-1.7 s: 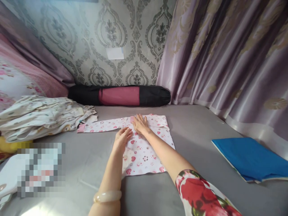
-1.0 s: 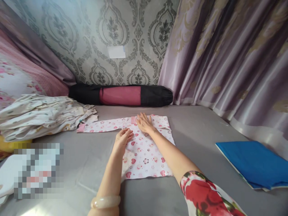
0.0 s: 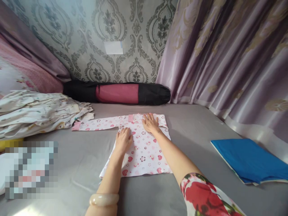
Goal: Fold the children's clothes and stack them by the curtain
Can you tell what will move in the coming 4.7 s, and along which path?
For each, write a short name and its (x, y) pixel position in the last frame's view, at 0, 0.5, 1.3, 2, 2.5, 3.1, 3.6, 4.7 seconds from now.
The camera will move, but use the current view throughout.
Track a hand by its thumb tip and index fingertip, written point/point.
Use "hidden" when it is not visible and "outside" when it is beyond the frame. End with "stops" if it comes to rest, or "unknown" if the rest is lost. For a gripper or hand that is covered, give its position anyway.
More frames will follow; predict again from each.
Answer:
pink and white patterned child's shirt: (141, 143) (141, 143) (141, 143) (139, 139) (132, 141) (137, 142) (143, 142) (142, 142)

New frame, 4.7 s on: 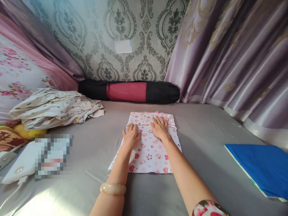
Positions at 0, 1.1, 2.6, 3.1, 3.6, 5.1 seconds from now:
left hand: (139, 132)/(137, 126) (131, 130)/(134, 127) (128, 127)/(130, 122) (133, 132)/(137, 126) (135, 132)/(138, 125) (138, 132)/(139, 127)
right hand: (152, 123)/(153, 118) (133, 118)/(134, 113) (128, 119)/(128, 115) (135, 119)/(134, 114) (140, 118)/(140, 113) (153, 117)/(154, 113)

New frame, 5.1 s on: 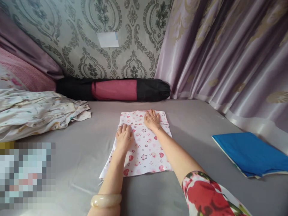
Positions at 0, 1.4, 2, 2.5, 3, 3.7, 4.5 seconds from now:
pink and white patterned child's shirt: (142, 140) (142, 140) (148, 143) (147, 142) (146, 140) (148, 143) (148, 145)
left hand: (130, 132)/(131, 127) (133, 133)/(131, 128) (126, 175)/(128, 163) (104, 179)/(121, 171) (116, 163)/(116, 164) (115, 171)/(122, 163) (116, 156)/(115, 156)
right hand: (145, 115)/(147, 111) (162, 149)/(157, 138) (183, 170)/(177, 172) (182, 162)/(175, 164) (177, 158)/(172, 158) (184, 162)/(168, 160) (183, 154)/(177, 154)

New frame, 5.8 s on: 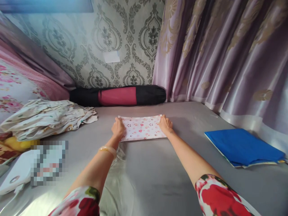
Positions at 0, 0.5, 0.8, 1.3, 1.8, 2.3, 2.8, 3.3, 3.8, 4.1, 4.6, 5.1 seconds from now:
left hand: (121, 119)/(119, 121) (122, 122)/(119, 125) (121, 130)/(117, 129) (122, 132)/(121, 132) (140, 128)/(141, 124) (140, 128)/(140, 123) (139, 126)/(133, 121) (136, 126)/(130, 122) (129, 129)/(127, 124) (129, 129)/(126, 124) (135, 127)/(132, 122) (135, 127)/(132, 122)
right hand: (162, 118)/(163, 119) (163, 119)/(163, 122) (164, 125)/(166, 125) (165, 127)/(166, 127) (142, 128)/(140, 122) (142, 128)/(140, 122) (147, 125)/(149, 119) (152, 125)/(153, 119) (156, 126)/(156, 120) (157, 126)/(158, 121) (151, 126)/(152, 120) (151, 125)/(152, 120)

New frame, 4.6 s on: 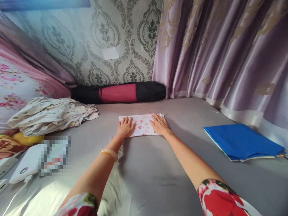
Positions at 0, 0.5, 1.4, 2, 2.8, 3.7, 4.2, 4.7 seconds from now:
left hand: (135, 123)/(132, 118) (135, 123)/(132, 118) (140, 123)/(138, 119) (142, 123)/(139, 119) (128, 129)/(127, 124) (119, 128)/(121, 124) (118, 129)/(120, 125) (117, 129)/(119, 124)
right hand: (151, 121)/(152, 116) (151, 120)/(151, 116) (146, 121)/(146, 117) (143, 122)/(143, 117) unknown

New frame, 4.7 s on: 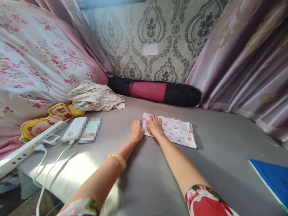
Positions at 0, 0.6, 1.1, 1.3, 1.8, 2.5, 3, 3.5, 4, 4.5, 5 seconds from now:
left hand: (139, 126)/(142, 121) (137, 125)/(140, 120) (137, 122)/(140, 119) (138, 121)/(141, 120) (143, 123)/(145, 120) (149, 129)/(150, 123) (155, 132)/(151, 123) stops
right hand: (148, 120)/(150, 115) (143, 119)/(144, 114) (141, 122)/(142, 117) (141, 125)/(142, 119) (147, 122)/(149, 115) (152, 123)/(152, 117) (157, 124)/(159, 118) (162, 124)/(164, 119) (166, 125)/(168, 120) (176, 127)/(178, 122) (177, 127)/(179, 122)

